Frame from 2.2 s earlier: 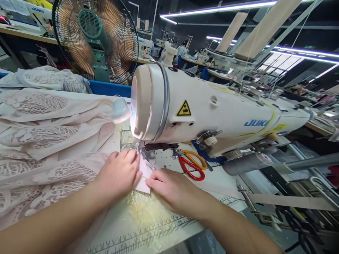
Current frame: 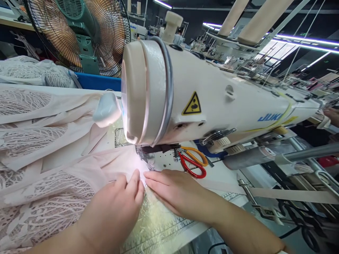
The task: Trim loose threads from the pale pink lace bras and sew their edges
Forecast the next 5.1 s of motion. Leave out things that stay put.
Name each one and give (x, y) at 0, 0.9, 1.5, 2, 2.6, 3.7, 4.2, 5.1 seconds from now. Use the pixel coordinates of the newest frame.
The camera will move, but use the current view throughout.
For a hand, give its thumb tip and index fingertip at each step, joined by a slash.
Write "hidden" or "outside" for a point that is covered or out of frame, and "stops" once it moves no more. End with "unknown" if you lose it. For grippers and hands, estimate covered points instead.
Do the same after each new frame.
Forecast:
red and orange handled scissors: (189, 160) (189, 160) (189, 160) (189, 160) (187, 162) hidden hidden outside
pale pink lace bra: (61, 198) (64, 184) (58, 183) (59, 184) (44, 187) (46, 184) (36, 184) outside
left hand: (126, 197)/(142, 183) (124, 180)/(136, 167) (128, 171)/(132, 161) (132, 167)/(131, 158) (129, 161)/(127, 153) (127, 159)/(125, 150) (124, 156)/(120, 150) outside
right hand: (157, 192)/(146, 186) (150, 191)/(141, 174) (152, 194)/(140, 179) (152, 195)/(142, 181) (191, 168)/(190, 167) unknown

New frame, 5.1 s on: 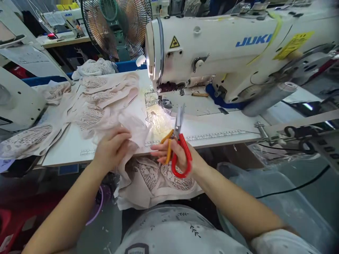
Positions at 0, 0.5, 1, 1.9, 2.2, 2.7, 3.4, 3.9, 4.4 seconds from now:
red and orange handled scissors: (176, 138) (156, 138) (145, 133) (176, 157) (188, 178) (182, 207) (189, 204) (196, 166) (190, 168)
pale pink lace bra: (124, 135) (125, 139) (119, 148) (138, 189) (135, 183) (138, 205) (145, 221) (177, 197) (171, 183)
left hand: (127, 138)/(130, 137) (139, 152)/(141, 147) (134, 192)/(132, 187) (177, 220)/(185, 215) (158, 192)/(158, 175) (148, 205)/(147, 205) (153, 224)/(155, 233) (183, 188)/(186, 191) (171, 170)/(171, 171)
right hand: (166, 139)/(161, 145) (155, 145)/(160, 142) (150, 134)/(153, 134) (176, 173)/(185, 168) (186, 193)/(187, 188) (178, 214)/(180, 206) (182, 216)/(190, 209) (184, 177)/(199, 172) (179, 178)/(186, 171)

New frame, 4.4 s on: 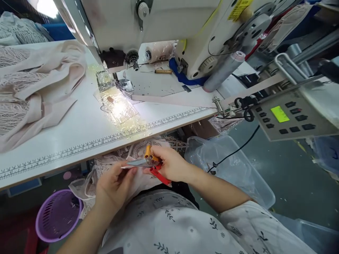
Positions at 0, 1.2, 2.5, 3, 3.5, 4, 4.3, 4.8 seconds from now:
red and orange handled scissors: (151, 163) (152, 165) (151, 159) (149, 164) (142, 183) (153, 176) (177, 135) (173, 146)
pale pink lace bra: (133, 183) (129, 183) (132, 179) (128, 189) (121, 200) (132, 198) (147, 175) (141, 175)
left hand: (134, 168)/(135, 168) (124, 164)/(122, 163) unknown
right hand: (141, 176)/(150, 164) (148, 173)/(157, 165) (152, 169)/(163, 165) (139, 182)/(146, 169) (139, 190)/(143, 183) (147, 194)/(150, 183) (164, 163)/(164, 148) (157, 155)/(161, 151)

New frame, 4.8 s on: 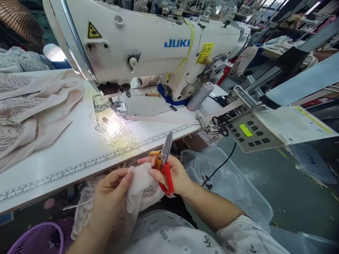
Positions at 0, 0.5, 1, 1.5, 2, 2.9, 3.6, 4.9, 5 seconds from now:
red and orange handled scissors: (163, 163) (163, 163) (166, 163) (184, 172) (183, 172) (181, 173) (175, 163) (177, 169) (179, 171)
pale pink lace bra: (135, 194) (135, 194) (144, 201) (149, 199) (148, 197) (147, 197) (147, 199) (140, 205) (140, 206)
left hand: (132, 174)/(132, 172) (132, 175)/(130, 170) (151, 177)/(149, 181) (155, 174)/(154, 180) (155, 171)/(152, 176) (152, 173)/(151, 179) (145, 179)/(142, 180) (154, 183)/(156, 187) (154, 182)/(156, 187)
right hand: (149, 173)/(154, 168) (147, 179)/(155, 171) (164, 185)/(172, 172) (193, 205)/(196, 176) (190, 204)/(197, 176) (182, 196)/(194, 175) (175, 194)/(184, 167) (180, 193)/(183, 169) (182, 194)/(186, 170)

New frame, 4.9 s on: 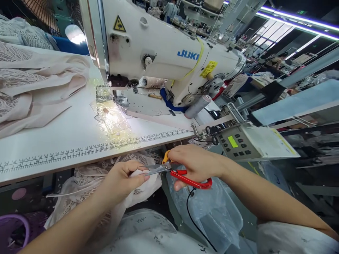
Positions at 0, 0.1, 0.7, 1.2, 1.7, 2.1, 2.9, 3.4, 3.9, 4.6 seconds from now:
red and orange handled scissors: (171, 167) (172, 169) (174, 173) (175, 171) (173, 171) (172, 165) (157, 185) (160, 180) (156, 193) (191, 188)
pale pink lace bra: (131, 196) (132, 197) (132, 197) (132, 196) (131, 197) (134, 193) (124, 211) (127, 212) (122, 223) outside
left hand: (148, 176)/(149, 181) (149, 175)/(150, 181) (150, 176)/(150, 182) (152, 175)/(150, 180) (151, 175)/(146, 182) (143, 175)/(145, 176) (123, 190)/(121, 176) (125, 191)/(126, 178) (128, 195)/(133, 190) (145, 227)/(138, 220)
right hand: (171, 189)/(176, 168) (173, 190)/(178, 169) (172, 191)/(183, 174) (172, 188)/(186, 174) (172, 188)/(183, 173) (165, 192)/(166, 172) (139, 193)/(146, 191) (140, 200)/(147, 184) (145, 198)/(149, 194) (175, 237)/(173, 217)

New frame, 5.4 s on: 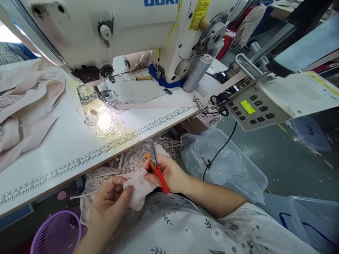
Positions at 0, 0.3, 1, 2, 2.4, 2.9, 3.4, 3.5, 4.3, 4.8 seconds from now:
red and orange handled scissors: (155, 165) (156, 164) (151, 154) (158, 174) (163, 167) (159, 171) (163, 157) (164, 156) (140, 175) (140, 176)
pale pink lace bra: (135, 194) (133, 190) (130, 191) (128, 200) (131, 202) (124, 217) (114, 230) (115, 230) (105, 236) (104, 236)
left hand: (130, 185)/(126, 186) (128, 178)/(130, 176) (129, 182)/(131, 178) (125, 185)/(126, 187) (127, 188)/(130, 191) (132, 193)/(138, 191) (120, 202)/(131, 207) (118, 201)/(129, 210) (120, 192)/(118, 202) (118, 194)/(117, 197)
right hand: (141, 184)/(146, 171) (140, 178)/(144, 170) (134, 172)/(143, 164) (141, 185)/(153, 179) (147, 181)/(155, 173) (144, 178)/(151, 172) (148, 169)/(156, 165) (148, 168)/(157, 164) (133, 186)/(138, 182) (134, 185)/(138, 183)

